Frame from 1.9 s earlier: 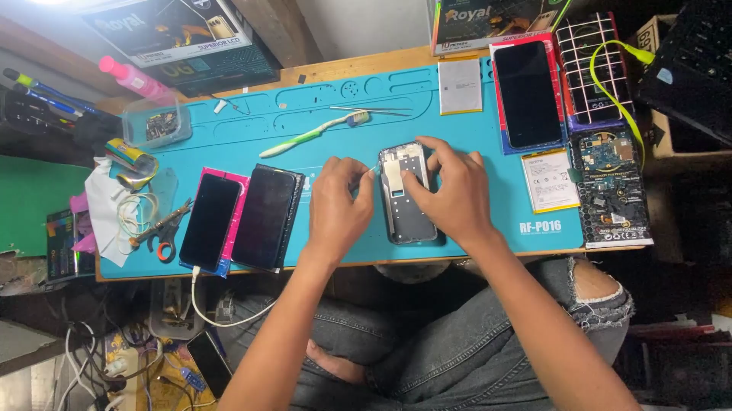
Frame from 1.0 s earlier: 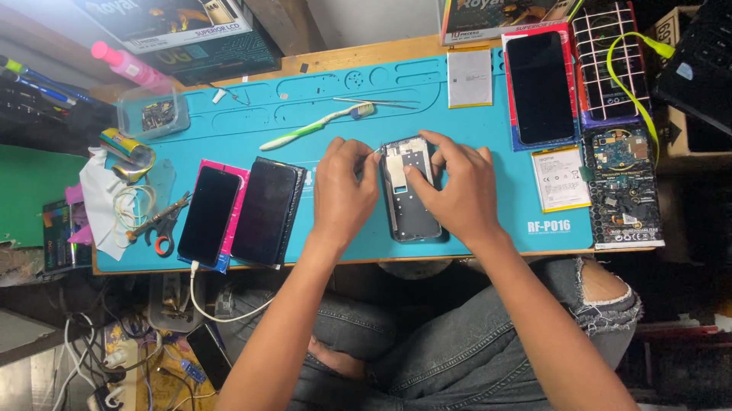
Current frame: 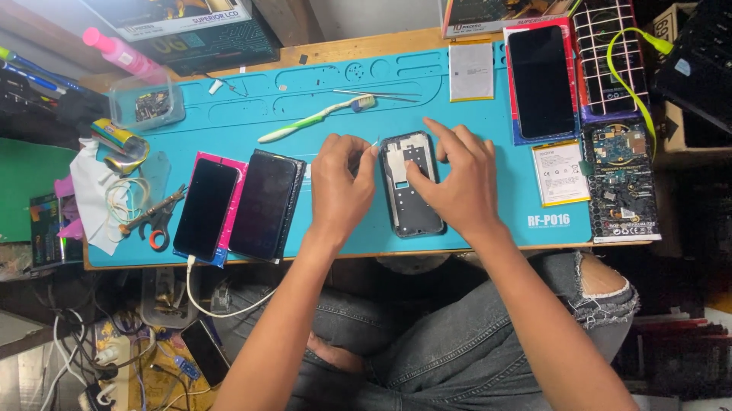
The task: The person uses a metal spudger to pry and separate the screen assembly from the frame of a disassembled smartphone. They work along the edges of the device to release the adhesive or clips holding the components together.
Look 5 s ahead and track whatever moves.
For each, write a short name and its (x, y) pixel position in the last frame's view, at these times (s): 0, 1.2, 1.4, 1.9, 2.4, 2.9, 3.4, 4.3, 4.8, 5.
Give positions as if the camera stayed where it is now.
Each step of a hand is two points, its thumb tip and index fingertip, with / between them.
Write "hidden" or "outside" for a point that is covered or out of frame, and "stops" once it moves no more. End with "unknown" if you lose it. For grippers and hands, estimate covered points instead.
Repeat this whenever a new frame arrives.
thin metal spudger: (368, 150) (365, 150) (366, 151) (367, 156) (366, 154) (367, 153) (366, 153) (366, 154) (368, 170) (367, 158)
left hand: (371, 149)/(370, 155) (365, 149)/(364, 158) (370, 152)/(367, 161) (369, 156)/(369, 164) (370, 154)/(367, 162) (369, 153)/(368, 161) (368, 154)/(367, 160) (370, 153)/(369, 161) (373, 169)/(369, 176) (371, 158)/(367, 165)
right hand: (413, 163)/(424, 126) (401, 160)/(420, 133) stops

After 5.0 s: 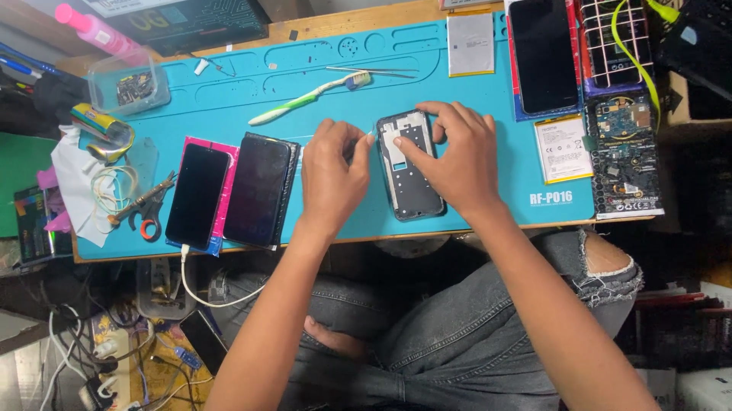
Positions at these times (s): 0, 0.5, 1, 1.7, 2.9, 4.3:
right hand: (397, 136)/(420, 118) (398, 136)/(426, 135) (399, 137)/(432, 144) (398, 137)/(417, 108) stops

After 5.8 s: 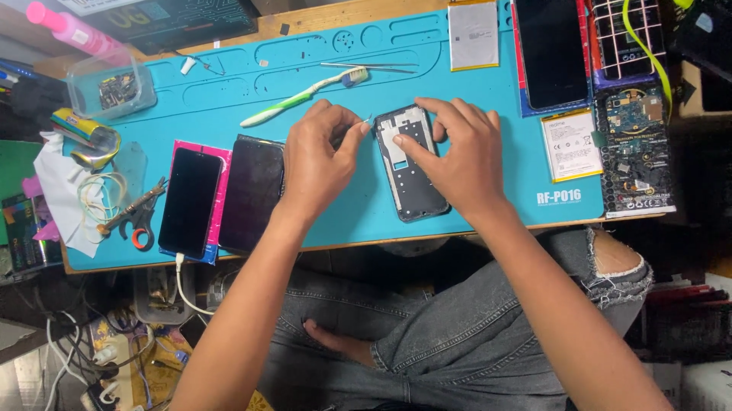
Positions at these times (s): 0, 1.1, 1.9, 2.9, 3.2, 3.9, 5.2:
disassembled smartphone frame: (412, 162) (415, 164) (412, 164) (457, 156) (500, 181) (471, 188) (484, 189)
thin metal spudger: (356, 126) (367, 169) (370, 175) (353, 162) (354, 161) (340, 170) (326, 48)
left hand: (363, 126)/(360, 133) (375, 167)/(373, 173) (380, 174)/(375, 181) (355, 161)/(357, 169) (355, 159)/(360, 169) (373, 159)/(363, 159) (339, 54)/(330, 53)
right hand: (398, 137)/(417, 105) (400, 137)/(435, 138) (403, 132)/(429, 112) (479, 119)/(487, 95) (516, 149)/(456, 141) (477, 142)/(430, 158) (492, 136)/(446, 163)

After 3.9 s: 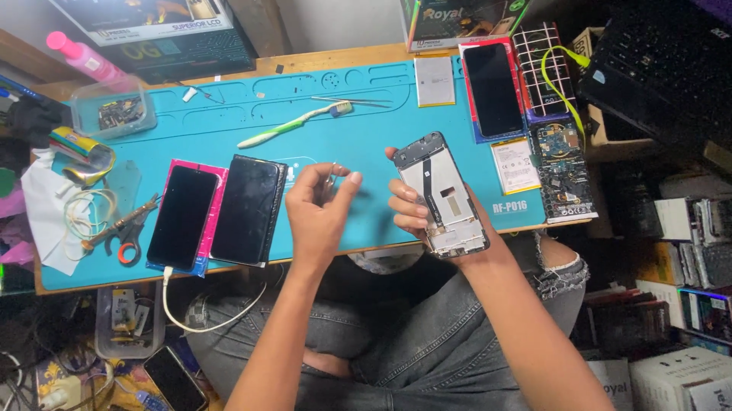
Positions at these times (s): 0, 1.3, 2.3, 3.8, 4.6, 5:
disassembled smartphone frame: (440, 195) (451, 197) (468, 189) (380, 181) stops
thin metal spudger: (329, 185) (315, 88) (292, 173) (343, 170) (343, 162) (342, 186)
left hand: (358, 175)/(350, 175) (326, 93)/(319, 91) (289, 182)/(307, 165) (347, 170)/(345, 174) (349, 164)/(345, 168) (347, 186)/(344, 190)
right hand: (443, 158)/(406, 172) (454, 155)/(419, 177) (499, 159)/(414, 126) (383, 157)/(392, 135) (378, 160)/(392, 138) (377, 159)/(392, 136)

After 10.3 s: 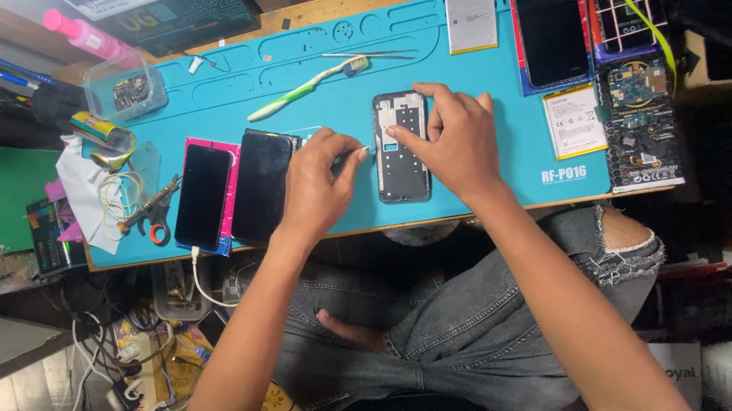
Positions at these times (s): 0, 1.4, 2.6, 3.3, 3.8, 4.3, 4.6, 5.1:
thin metal spudger: (356, 151) (354, 154) (357, 136) (358, 132) (359, 113) (359, 116) (359, 110) (363, 102)
left hand: (361, 151)/(361, 154) (362, 153)/(360, 154) (361, 135)/(361, 140) (361, 132)/(359, 139) (361, 112)/(358, 123) (367, 117)/(360, 124) (360, 109)/(359, 117) (366, 103)/(362, 109)

